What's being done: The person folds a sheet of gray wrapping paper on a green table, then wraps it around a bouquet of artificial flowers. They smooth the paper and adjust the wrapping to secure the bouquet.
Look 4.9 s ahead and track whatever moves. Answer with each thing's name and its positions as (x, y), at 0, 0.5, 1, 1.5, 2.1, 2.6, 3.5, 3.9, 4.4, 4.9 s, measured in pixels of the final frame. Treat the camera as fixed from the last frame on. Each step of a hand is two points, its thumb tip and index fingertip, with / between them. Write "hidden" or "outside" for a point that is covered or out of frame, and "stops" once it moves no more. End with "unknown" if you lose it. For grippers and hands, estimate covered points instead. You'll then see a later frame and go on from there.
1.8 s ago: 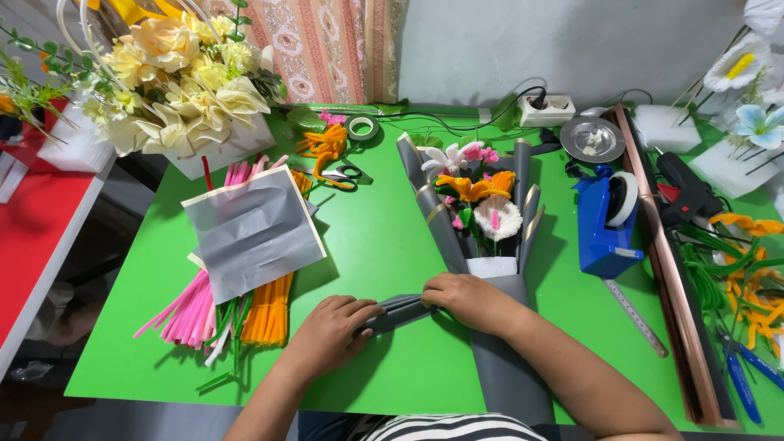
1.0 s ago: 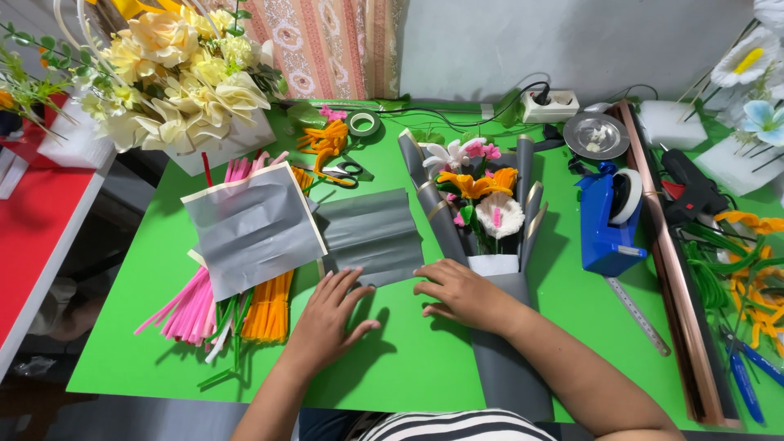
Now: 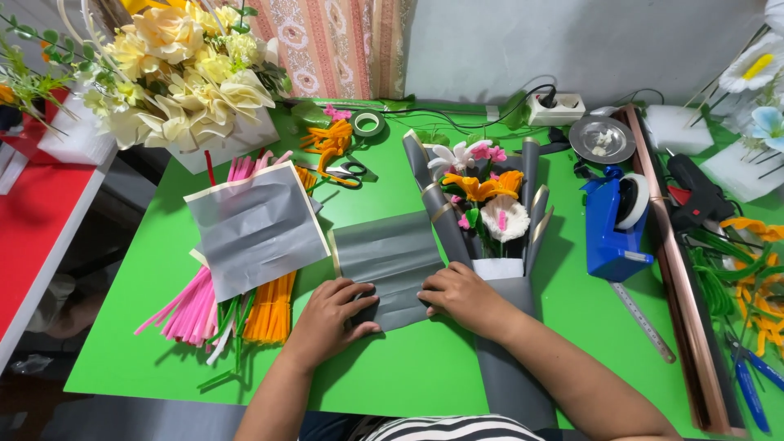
left hand: (380, 330)/(376, 297) (378, 323)/(378, 300) (376, 319)/(376, 300) (379, 333)/(372, 304) (365, 324)/(364, 299) (358, 320)/(359, 297) (372, 313)/(362, 305) (371, 313)/(368, 299) (373, 317)/(372, 303) (371, 314)/(377, 296)

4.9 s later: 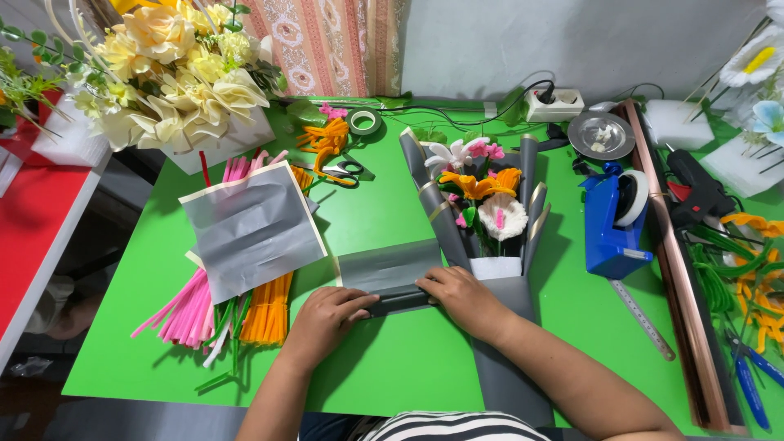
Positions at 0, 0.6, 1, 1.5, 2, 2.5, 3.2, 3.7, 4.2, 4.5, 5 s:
pleated gray wrapping paper sheet: (390, 281) (391, 283) (390, 284) (390, 287) (391, 290) (390, 291) (393, 293) (391, 293) (391, 297) stops

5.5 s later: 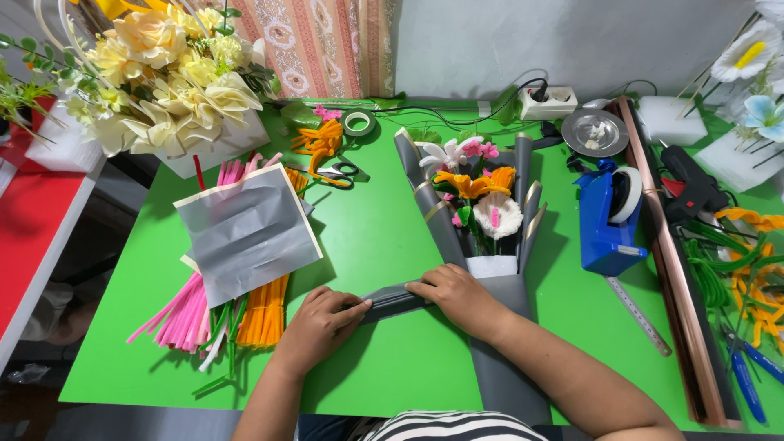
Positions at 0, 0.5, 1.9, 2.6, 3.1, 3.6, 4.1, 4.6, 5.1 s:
pleated gray wrapping paper sheet: (391, 301) (392, 302) (403, 300) (403, 301) (393, 282) (407, 243) (496, 294) (528, 307) (520, 304)
left hand: (361, 315)/(370, 302) (376, 318)/(385, 289) (393, 299)/(399, 296) (391, 303)/(392, 305) (383, 290)/(385, 292) (403, 248)/(396, 243) (493, 288)/(486, 295) (529, 300)/(509, 297) (523, 303)/(505, 299)
right hand: (433, 294)/(407, 285) (434, 294)/(408, 286) (416, 306)/(416, 289) (414, 307)/(415, 281) (489, 232)/(492, 222) (543, 216)/(552, 200) (555, 228)/(559, 221) (548, 237)/(550, 234) (535, 245)/(534, 242)

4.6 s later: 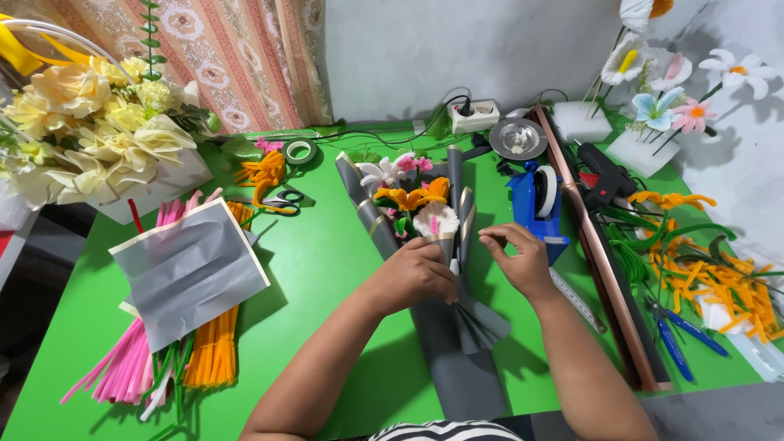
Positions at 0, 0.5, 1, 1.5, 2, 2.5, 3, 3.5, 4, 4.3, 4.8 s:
pleated gray wrapping paper sheet: (462, 304) (459, 302) (418, 272) (344, 288) (330, 287) (331, 289) (329, 290) (281, 281) (170, 301) (170, 300) (253, 259)
flat gray gold-edged paper sheet: (190, 272) (190, 272) (190, 272) (190, 272) (190, 272) (190, 272) (190, 272) (190, 272) (194, 255) (199, 251) (330, 299)
gray-wrapped flower bouquet: (441, 266) (441, 266) (441, 266) (441, 266) (441, 263) (450, 251) (443, 251) stops
left hand: (461, 296)/(446, 297) (460, 301)/(446, 300) (415, 278)/(412, 280) (331, 290)/(339, 286) (322, 291)/(328, 287) (322, 293)/(327, 289) (319, 294)/(324, 290) (272, 282)/(275, 286) (180, 308)/(188, 311) (178, 305)/(185, 306) (245, 270)/(244, 271)
right hand: (480, 237)/(481, 234) (469, 246)/(467, 243) (473, 245)/(470, 243) (420, 340)/(418, 323) (409, 354)/(409, 333) (427, 318)/(425, 313) (459, 349)/(453, 332) (368, 325)/(365, 316) (257, 265)/(270, 249) (260, 267)/(266, 242) (384, 291)/(379, 252)

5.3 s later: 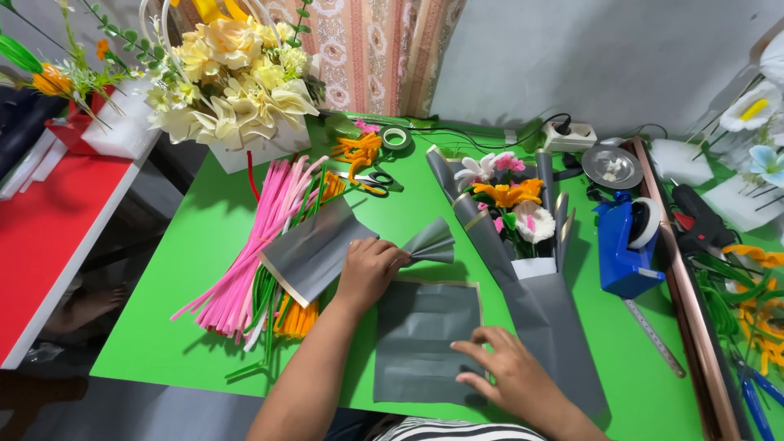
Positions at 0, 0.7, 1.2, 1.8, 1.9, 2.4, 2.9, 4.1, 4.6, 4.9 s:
pleated gray wrapping paper sheet: (412, 251) (411, 253) (427, 263) (427, 275) (427, 274) (431, 277) (432, 269) (411, 244) stops
flat gray gold-edged paper sheet: (428, 342) (438, 328) stops
left hand: (407, 257)/(404, 258) (406, 256)/(405, 256) (418, 263)/(421, 265) (427, 271)/(420, 277) (429, 272)/(421, 279) (435, 277)/(429, 272) (424, 271)/(419, 279) (402, 252)/(402, 254) stops
right hand: (460, 378)/(457, 346) (456, 378)/(444, 355) (464, 330)/(462, 312) (433, 274)/(438, 270) (433, 276)/(439, 273) (435, 274)/(442, 273) (444, 265)/(447, 253) (646, 261)/(642, 267) (658, 284)/(653, 285) (640, 292)/(638, 296)

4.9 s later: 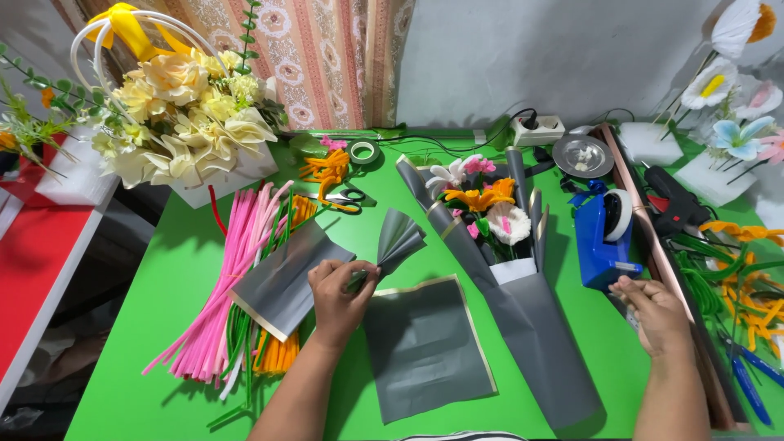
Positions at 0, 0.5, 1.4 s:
pleated gray wrapping paper sheet: (382, 261) (380, 262) (397, 271)
left hand: (378, 274)/(374, 271) (375, 274)/(373, 272) (386, 278)/(384, 289)
right hand: (623, 281)/(622, 284) (620, 275)/(621, 287) (505, 323)/(503, 329)

